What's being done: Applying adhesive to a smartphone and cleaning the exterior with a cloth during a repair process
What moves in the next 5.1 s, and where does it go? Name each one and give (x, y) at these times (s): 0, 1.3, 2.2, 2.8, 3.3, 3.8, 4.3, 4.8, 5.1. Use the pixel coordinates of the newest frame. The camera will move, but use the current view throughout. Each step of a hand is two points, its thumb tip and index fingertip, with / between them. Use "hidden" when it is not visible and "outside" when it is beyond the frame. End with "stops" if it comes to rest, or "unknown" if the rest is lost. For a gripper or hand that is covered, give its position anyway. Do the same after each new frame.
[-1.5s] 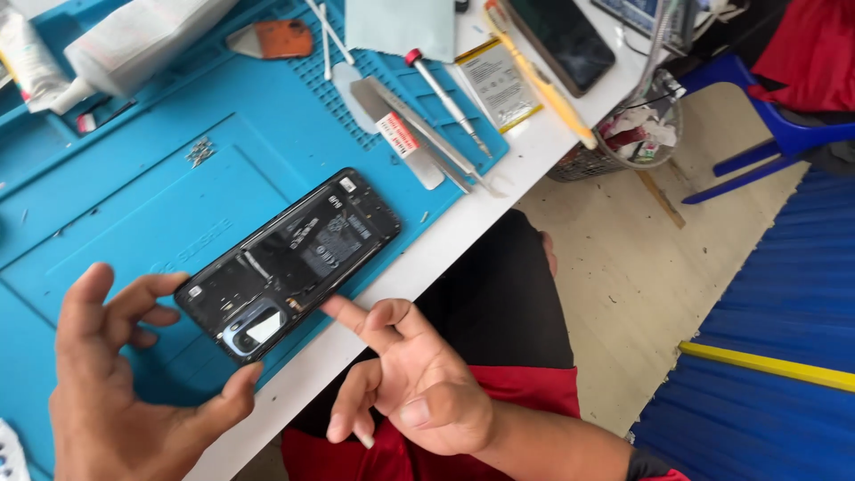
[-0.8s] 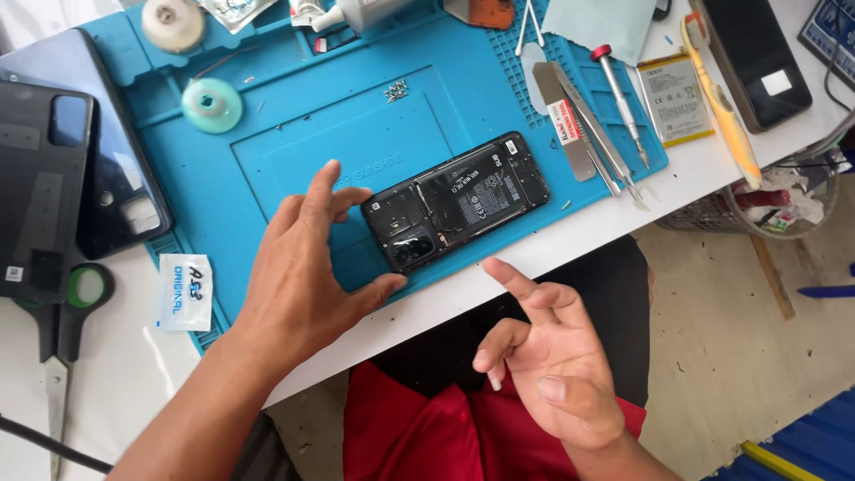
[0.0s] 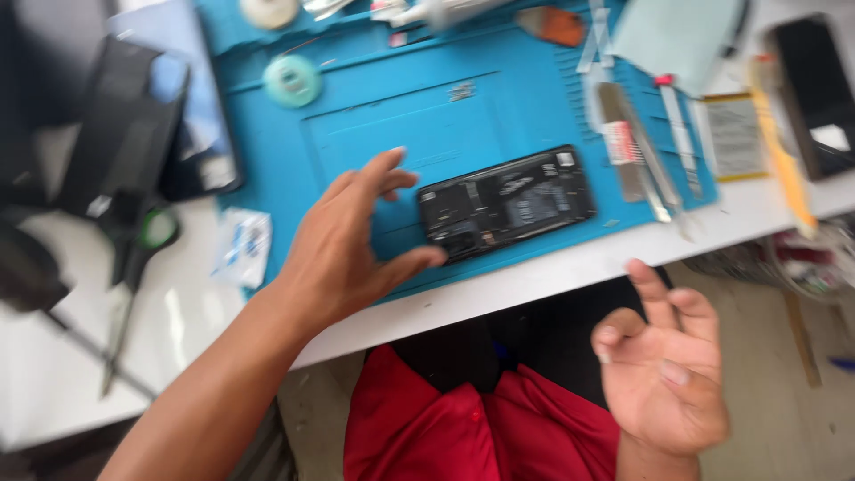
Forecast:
dark Redmi phone back cover: (123, 132) hidden (536, 358) (555, 203) (533, 202) stops
left hand: (436, 257)/(402, 156) (456, 176)/(424, 49) (518, 427)/(456, 288) (438, 305)/(429, 271) (448, 306)/(432, 264) stops
right hand: (671, 373)/(677, 299) (686, 373)/(696, 330) (557, 459)/(537, 347) (583, 257)/(527, 195) (562, 240)/(506, 199) (556, 239)/(498, 200) stops

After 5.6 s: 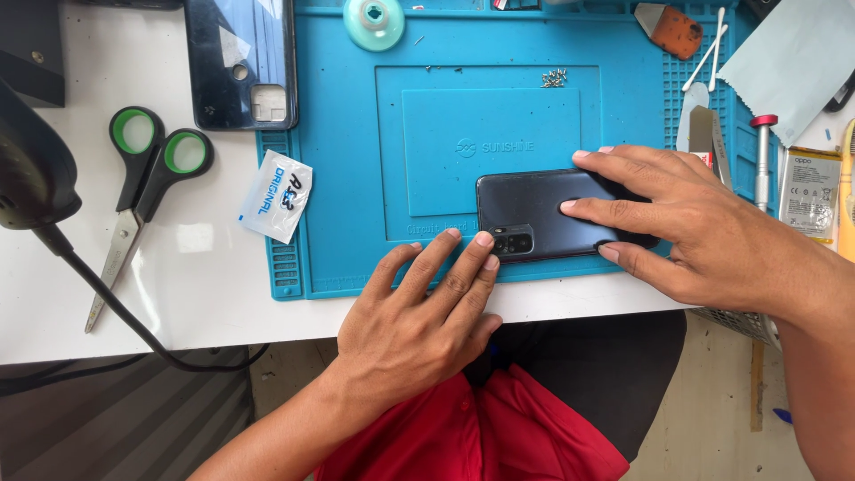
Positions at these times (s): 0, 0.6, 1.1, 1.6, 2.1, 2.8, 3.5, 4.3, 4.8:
black Redmi smartphone: (566, 214) (566, 214) (566, 214) (582, 216) (602, 225) (689, 221) (721, 245) (703, 299) (700, 309)
dark Redmi phone back cover: (568, 214) (567, 215) (569, 216) (574, 212) (592, 222) (664, 214) (679, 236) (661, 290) (657, 300)
left hand: (497, 309)/(494, 264) (499, 309)/(496, 263) (501, 307)/(496, 263) (542, 250)/(518, 181) (539, 269)/(541, 183) (670, 212)/(613, 216) (713, 225)/(730, 189) (711, 256)/(715, 244) (700, 264)/(705, 248)
right hand: (611, 250)/(566, 209) (600, 239)/(568, 214) (595, 242)/(567, 218) (588, 252)/(591, 182) (645, 209)/(637, 192) (766, 215)/(798, 157) (702, 305)/(719, 286) (671, 352)/(697, 337) (669, 362)/(692, 347)

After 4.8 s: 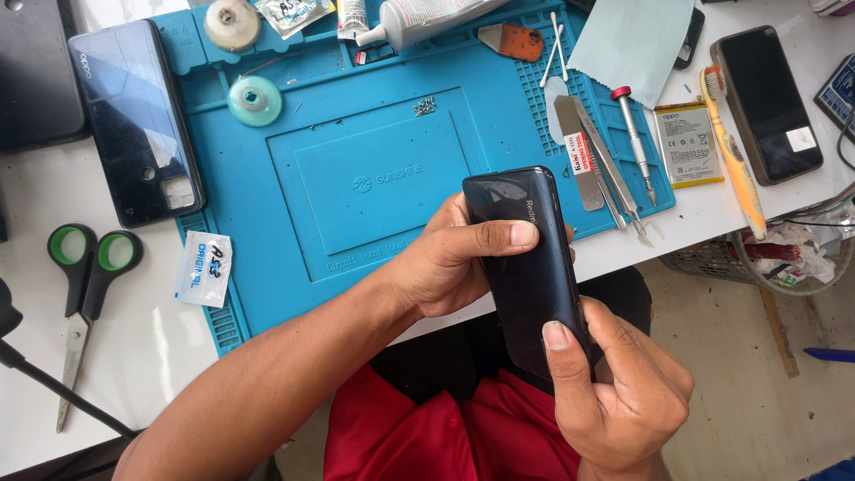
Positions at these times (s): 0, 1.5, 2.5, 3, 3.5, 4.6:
black Redmi smartphone: (529, 274) (512, 236) (509, 238) (477, 250) (473, 242) (496, 237)
dark Redmi phone back cover: (528, 274) (511, 236) (507, 239) (474, 251) (469, 243) (493, 237)
left hand: (531, 236)/(549, 220) (540, 219)/(539, 199) (528, 231)/(529, 210) (495, 255)/(486, 240) (482, 248)/(475, 232) (506, 239)/(503, 215)
right hand: (558, 326)/(580, 307) (565, 313)/(566, 268) unknown

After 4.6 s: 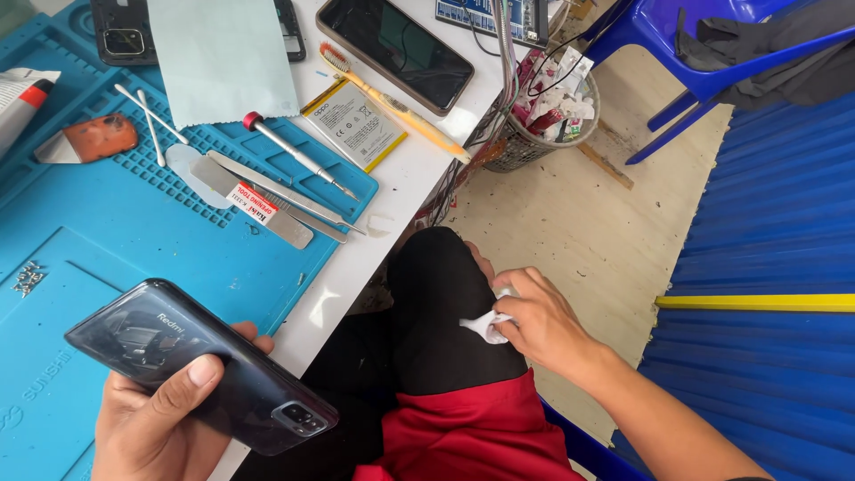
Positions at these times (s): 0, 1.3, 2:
crumpled white cleaning cloth: (490, 322) (486, 265) (482, 262)
right hand: (494, 321)/(500, 319) (489, 267)/(516, 276) (485, 270)/(468, 256)

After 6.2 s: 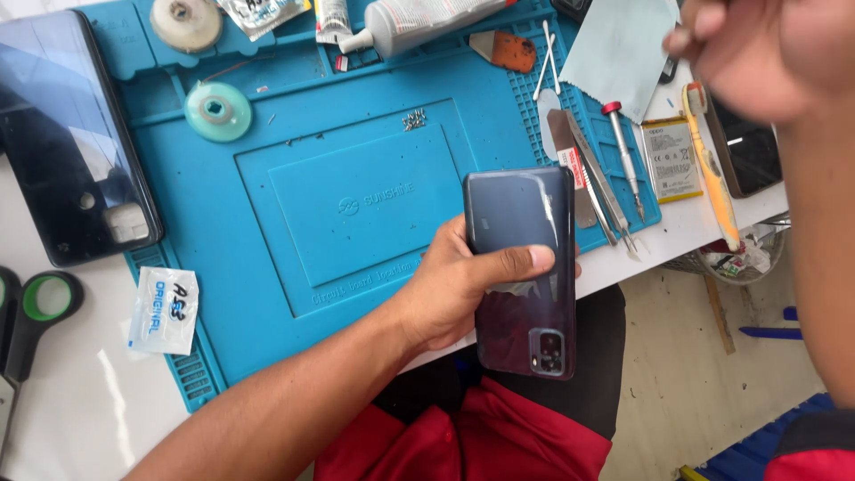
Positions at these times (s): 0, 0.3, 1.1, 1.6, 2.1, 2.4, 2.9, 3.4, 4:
black Redmi smartphone: (521, 273) (523, 268) (539, 306) (540, 331) (542, 336) (536, 336) (532, 346) (528, 324) (516, 282)
dark Redmi phone back cover: (521, 273) (523, 268) (539, 306) (540, 331) (542, 336) (536, 336) (532, 346) (528, 324) (516, 282)
crumpled white cleaning cloth: hidden (631, 238) (588, 248) (594, 289) (700, 250) (608, 259) (576, 341) (578, 290) (538, 376)
left hand: (549, 260)/(555, 230) (549, 252)/(552, 220) (571, 288)/(580, 251) (568, 318)/(586, 285) (572, 325)/(588, 303) (571, 324)/(587, 303) (562, 333)/(569, 310) (560, 311)/(567, 280) (541, 256)/(546, 245)
right hand: outside (647, 262)/(622, 233) (628, 248)/(601, 246) (618, 309)/(615, 283) (728, 266)/(720, 247) (652, 269)/(629, 268) (596, 359)/(591, 347) (623, 299)/(590, 291) (573, 397)/(553, 378)

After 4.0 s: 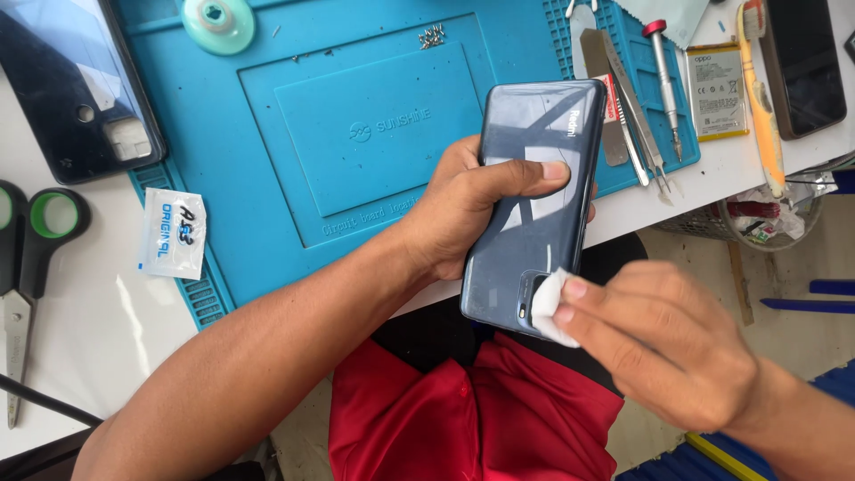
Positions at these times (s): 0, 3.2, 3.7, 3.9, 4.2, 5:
black Redmi smartphone: (533, 208) (520, 171) (523, 162) (528, 160) (527, 162) (538, 174)
dark Redmi phone back cover: (533, 208) (520, 171) (523, 162) (528, 160) (527, 162) (538, 174)
crumpled white cleaning cloth: (552, 306) (597, 144) stops
small thin plastic pick: hidden hidden hidden hidden (608, 283) (576, 285)
left hand: (563, 175)/(568, 169) (543, 126)/(545, 129) (552, 130)/(554, 120) (560, 133)/(554, 119) (560, 138)/(554, 125) (569, 154)/(547, 141)

